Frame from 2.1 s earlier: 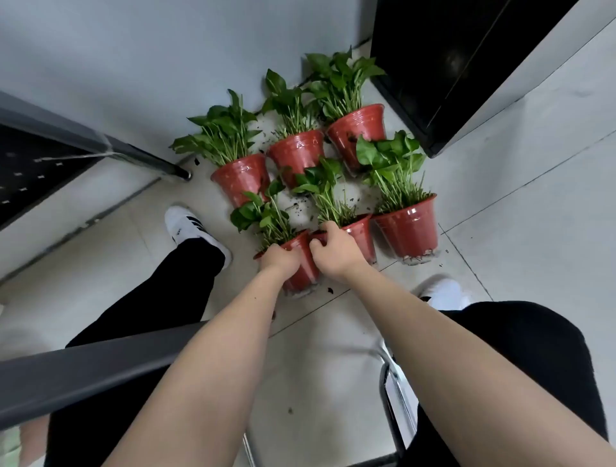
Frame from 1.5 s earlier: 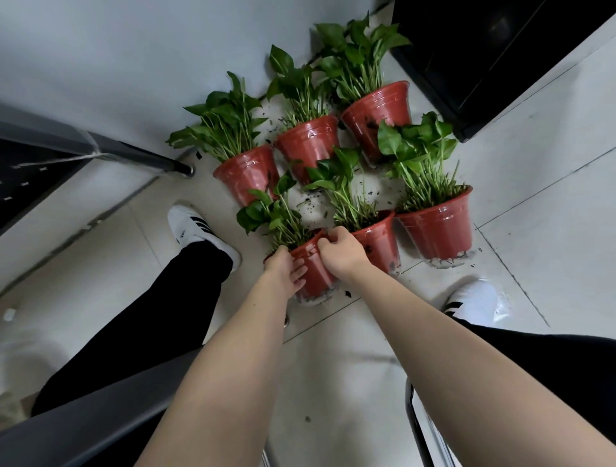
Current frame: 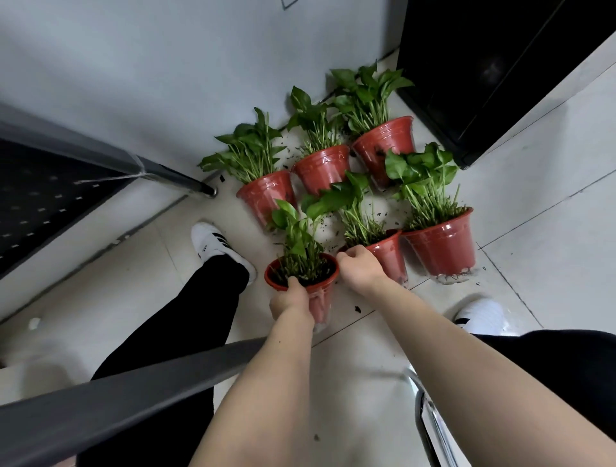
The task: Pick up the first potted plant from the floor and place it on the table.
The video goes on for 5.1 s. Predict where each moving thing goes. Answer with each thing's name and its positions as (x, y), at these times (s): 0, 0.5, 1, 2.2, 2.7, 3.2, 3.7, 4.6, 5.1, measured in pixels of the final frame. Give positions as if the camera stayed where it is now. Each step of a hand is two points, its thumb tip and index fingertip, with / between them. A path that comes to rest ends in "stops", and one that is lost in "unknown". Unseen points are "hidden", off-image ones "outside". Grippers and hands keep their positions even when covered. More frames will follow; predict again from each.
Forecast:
green plant in red pot: (302, 270) (311, 287) (276, 395) hidden hidden hidden hidden hidden hidden
left hand: (293, 276)/(301, 287) (301, 279)/(313, 293) (278, 321)/(299, 324) unknown
right hand: (340, 252)/(343, 254) (358, 273)/(360, 278) (357, 321)/(346, 343) unknown

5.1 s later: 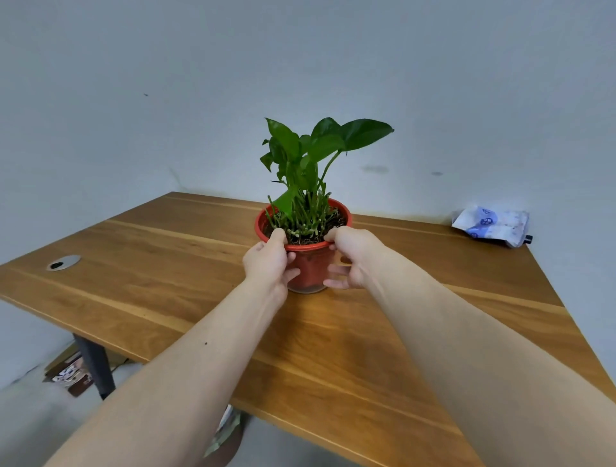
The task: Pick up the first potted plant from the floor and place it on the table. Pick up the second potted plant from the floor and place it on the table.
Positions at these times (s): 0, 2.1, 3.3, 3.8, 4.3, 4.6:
green plant in red pot: (304, 221) (277, 199) (313, 202) hidden hidden hidden
left hand: (284, 240)/(283, 240) (242, 234)/(251, 233) (496, 221)/(499, 227) outside outside outside
right hand: (327, 240)/(325, 243) (300, 220)/(296, 226) (553, 242)/(539, 240) outside outside outside

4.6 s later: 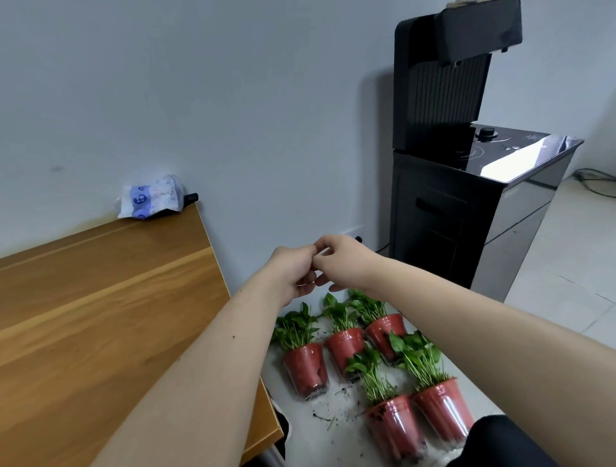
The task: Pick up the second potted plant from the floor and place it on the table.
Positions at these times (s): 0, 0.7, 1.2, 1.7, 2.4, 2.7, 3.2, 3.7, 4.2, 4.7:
bushy green plant in red pot: (300, 350) (300, 350) (300, 350) (300, 350) (300, 350) (300, 350) (324, 319) (324, 320) (319, 338) (349, 355)
left hand: (318, 256)/(323, 260) (351, 288)/(350, 289) (353, 314)/(357, 316) (336, 340)/(339, 343) (312, 345)/(315, 347) (304, 348)/(307, 351) (301, 343)/(307, 345) (300, 346)/(305, 352) (308, 374)/(316, 379) (329, 392)/(333, 398)
right hand: (317, 260)/(310, 257) (350, 290)/(342, 290) (357, 317)/(350, 318) (372, 336)/(367, 336) (351, 343)/(347, 345) (347, 343)/(344, 344) (346, 349)/(340, 351) (350, 360)/(344, 362) (355, 379)/(351, 381) (370, 381)/(364, 383)

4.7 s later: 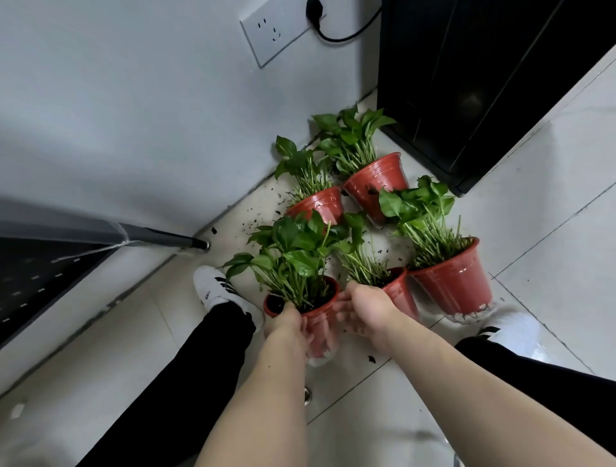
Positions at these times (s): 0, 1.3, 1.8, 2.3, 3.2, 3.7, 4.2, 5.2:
bushy green plant in red pot: (301, 292) outside hidden hidden hidden hidden hidden hidden
left hand: (292, 303)/(299, 309) (235, 428)/(247, 450) outside unknown
right hand: (348, 292)/(340, 298) outside unknown

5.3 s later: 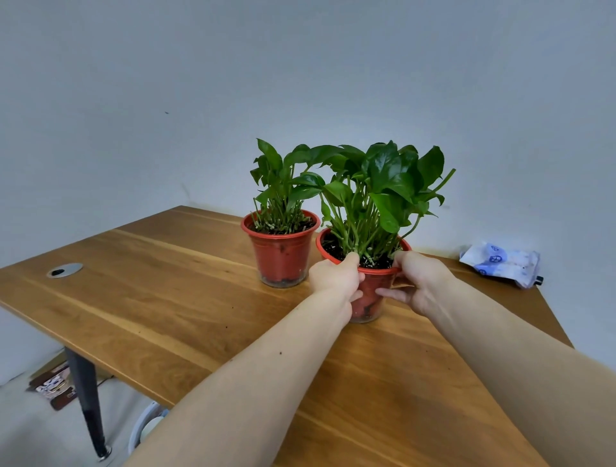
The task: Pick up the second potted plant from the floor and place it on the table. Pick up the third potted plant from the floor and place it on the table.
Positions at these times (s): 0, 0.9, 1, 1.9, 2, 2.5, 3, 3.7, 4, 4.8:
left hand: (353, 261)/(351, 266) (345, 252)/(340, 256) (345, 251)/(340, 255) (352, 243)/(349, 260) (350, 242)/(348, 263) (390, 281)/(396, 299) (477, 304)/(480, 322) outside outside outside
right hand: (393, 270)/(385, 262) (380, 258)/(373, 251) (380, 257)/(374, 250) (400, 265)/(393, 269) (411, 273)/(401, 275) (473, 292)/(458, 289) (562, 321)/(537, 313) outside outside outside

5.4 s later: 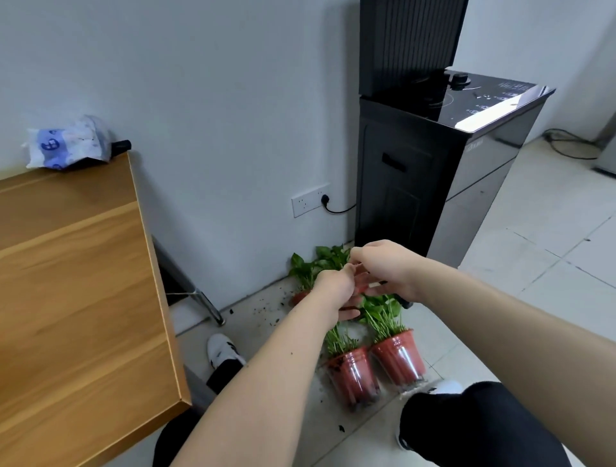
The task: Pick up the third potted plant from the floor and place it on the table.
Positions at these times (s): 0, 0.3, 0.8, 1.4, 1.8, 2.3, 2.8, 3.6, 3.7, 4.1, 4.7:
small green plant in red pot: (346, 356) (346, 356) (346, 356) (346, 356) (350, 343) (347, 349) (337, 351) (324, 329) (327, 326) (333, 324) (328, 315)
left hand: (347, 263)/(360, 278) (349, 274)/(357, 285) (349, 297)/(357, 299) (332, 330)/(335, 332) (342, 346)/(345, 353) (339, 353)/(342, 358) (335, 357)/(336, 366) (315, 336)/(316, 343) (317, 332)/(318, 338) (320, 332)/(322, 337) (311, 314)/(308, 321)
right hand: (354, 259)/(351, 264) (354, 267)/(350, 272) (359, 280)/(354, 286) (367, 325)/(361, 328) (365, 344)/(360, 343) (362, 345)/(356, 350) (360, 349)/(358, 346) (351, 334)/(347, 338) (357, 331)/(352, 337) (369, 330)/(366, 338) (351, 319)/(353, 326)

